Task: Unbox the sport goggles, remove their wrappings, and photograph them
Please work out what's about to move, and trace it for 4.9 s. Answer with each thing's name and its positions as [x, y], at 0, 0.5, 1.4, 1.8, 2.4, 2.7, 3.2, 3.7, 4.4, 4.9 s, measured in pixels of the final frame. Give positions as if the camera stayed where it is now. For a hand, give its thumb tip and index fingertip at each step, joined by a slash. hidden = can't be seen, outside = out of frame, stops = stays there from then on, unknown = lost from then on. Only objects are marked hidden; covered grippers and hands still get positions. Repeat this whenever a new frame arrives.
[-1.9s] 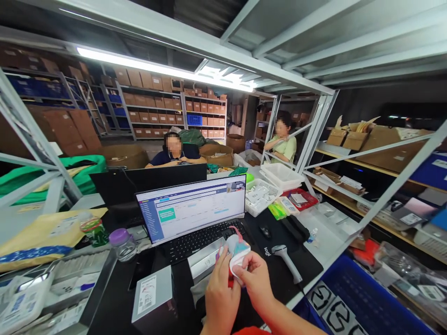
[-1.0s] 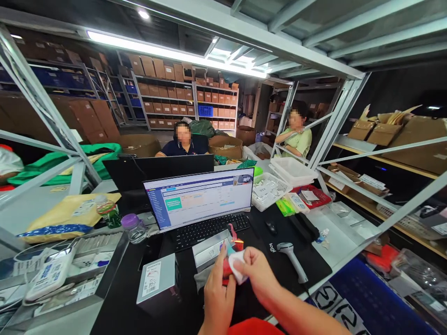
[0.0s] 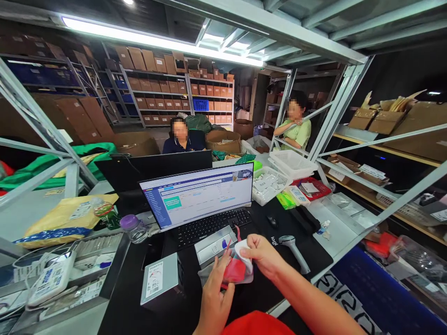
red sport goggles: [234, 266] [231, 260] [233, 258] [234, 258] [239, 272] [230, 286] [236, 277] [250, 296] [230, 285] [228, 286]
thin white cleaning cloth: [243, 257] [234, 272] [235, 271] [236, 269] [247, 265] [252, 283] [253, 245] [241, 300] [243, 301] [242, 305]
left hand: [226, 278]/[229, 256] [228, 276]/[227, 254] [229, 276]/[227, 255] [228, 275]/[228, 253] [231, 282]/[235, 261] [220, 289]/[233, 266] [220, 283]/[236, 265] [231, 286]/[235, 285] [220, 288]/[225, 290] [224, 290]/[228, 288]
right hand: [238, 259]/[255, 255] [231, 272]/[249, 277] [232, 268]/[251, 276] [233, 266]/[253, 273] [243, 264]/[260, 265] [251, 270]/[270, 264] [255, 261]/[274, 258] [236, 279]/[249, 273] [246, 305]/[258, 278] [242, 313]/[256, 285]

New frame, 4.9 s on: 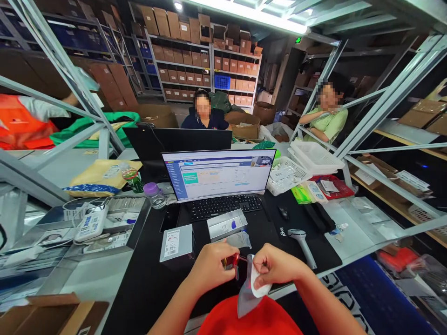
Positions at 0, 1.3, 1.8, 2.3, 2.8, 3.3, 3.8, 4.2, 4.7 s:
red sport goggles: [240, 265] [239, 266] [242, 268] [241, 264] [243, 268] [241, 263] [242, 266] [241, 270] [248, 253]
thin white cleaning cloth: [252, 286] [251, 281] [254, 287] [253, 283] [255, 290] [251, 285] [251, 287] [252, 289] [248, 251]
left hand: [235, 268]/[240, 267] [235, 266]/[243, 261] [231, 265]/[236, 267] [232, 263]/[239, 264] [236, 266]/[241, 266] [237, 266]/[241, 266] [236, 267]/[242, 268] [236, 270]/[246, 267] [232, 269]/[234, 241]
right hand: [252, 292]/[268, 271] [253, 287]/[270, 269] [260, 291]/[273, 272] [258, 286]/[273, 268] [255, 294]/[272, 272] [254, 287]/[270, 270] [251, 283]/[271, 270] [252, 289]/[271, 273] [254, 253]/[269, 254]

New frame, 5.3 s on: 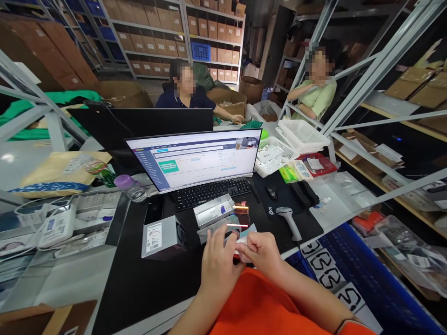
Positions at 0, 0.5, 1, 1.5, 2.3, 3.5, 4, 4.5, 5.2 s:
red sport goggles: [239, 234] [238, 244] [230, 235] [227, 233] [226, 224] [230, 263] [237, 250] [230, 263] [232, 254]
thin white cleaning cloth: [244, 238] [252, 235] [239, 229] [235, 226] [223, 237] [250, 247] [250, 280] [240, 272] [260, 223]
left hand: [237, 251]/[237, 236] [228, 252]/[234, 245] [229, 245]/[226, 241] [226, 245]/[224, 241] [219, 242]/[219, 243] [216, 256]/[228, 264] [234, 259]/[233, 271] [223, 253]/[223, 265] [212, 254]/[217, 264]
right hand: [237, 245]/[258, 253] [247, 228]/[268, 232] [233, 221]/[254, 229] [229, 220]/[249, 229] [219, 242]/[243, 257] [257, 258]/[281, 242] [240, 265]/[259, 252] [238, 265]/[255, 249] [271, 227]/[290, 222]

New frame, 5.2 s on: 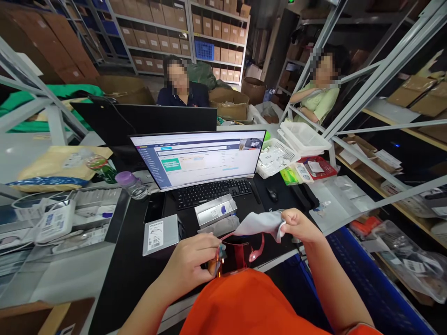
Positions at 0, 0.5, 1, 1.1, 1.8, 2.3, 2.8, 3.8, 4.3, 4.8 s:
red sport goggles: [236, 255] [233, 261] [239, 248] [235, 246] [227, 233] [226, 232] [226, 232] [218, 231] [223, 232] [225, 218]
thin white cleaning cloth: [264, 224] [252, 241] [252, 230] [258, 215] [238, 233] [223, 219] [222, 217] [223, 220] [227, 220] [222, 233]
left hand: [216, 255]/[221, 264] [219, 258]/[222, 268] [223, 249]/[229, 249] [220, 247]/[225, 248] [224, 241]/[225, 239] [227, 245]/[227, 236] [224, 242]/[223, 237] [222, 239]/[218, 235] [221, 240]/[221, 236] [221, 235]/[223, 239]
right hand: [276, 229]/[293, 225] [261, 255]/[280, 241] [255, 233]/[275, 225] [264, 215]/[283, 215] [242, 243]/[257, 246] [236, 209]/[249, 222] [232, 213]/[248, 225] [225, 213]/[241, 224] [229, 210]/[246, 223] [221, 236]/[245, 250]

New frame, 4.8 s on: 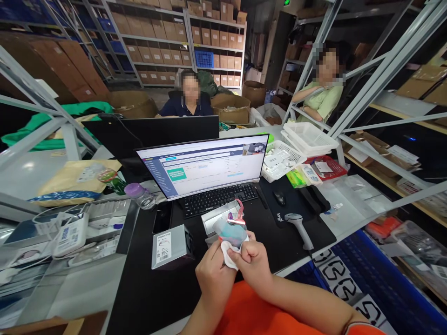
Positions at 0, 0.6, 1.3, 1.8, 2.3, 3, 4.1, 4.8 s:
red sport goggles: [232, 229] [236, 247] [242, 256] [246, 261] [243, 263] [239, 265] [237, 267] [242, 261]
thin white cleaning cloth: [230, 245] [253, 238] [285, 217] [277, 217] [261, 278] [270, 242] [258, 257] [269, 236]
left hand: [229, 247]/[231, 251] [232, 253]/[236, 254] [227, 262]/[232, 266] [227, 263]/[237, 268] unknown
right hand: [229, 249]/[254, 264] [251, 231]/[273, 231] [291, 217]/[317, 223] [285, 222]/[311, 223] [256, 277]/[271, 258] [276, 241]/[294, 228] [258, 260]/[278, 245] [275, 237]/[279, 226]

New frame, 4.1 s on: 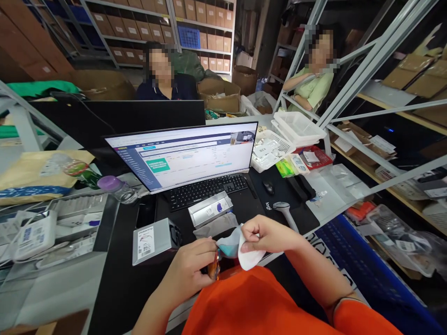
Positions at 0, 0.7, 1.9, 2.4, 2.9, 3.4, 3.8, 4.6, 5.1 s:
red sport goggles: [222, 259] [226, 253] [226, 256] [227, 252] [217, 245] [216, 225] [218, 231] [218, 238] [214, 235]
thin white cleaning cloth: [242, 248] [255, 227] [240, 240] [234, 228] [256, 210] [219, 239] [227, 222] [231, 227] [224, 239]
left hand: [213, 260]/[219, 267] [217, 256]/[221, 257] [215, 259]/[222, 260] [215, 256]/[219, 262] [211, 251]/[211, 255] [214, 240]/[213, 237] [221, 241]/[220, 236] [214, 244]/[217, 244] [213, 237]/[212, 233]
right hand: [242, 252]/[263, 235] [260, 227]/[265, 216] [240, 249]/[247, 238] [236, 225]/[247, 220] [271, 211]/[275, 215] [212, 240]/[227, 240] [225, 210]/[238, 216] [228, 222]/[242, 217] [221, 236]/[234, 233]

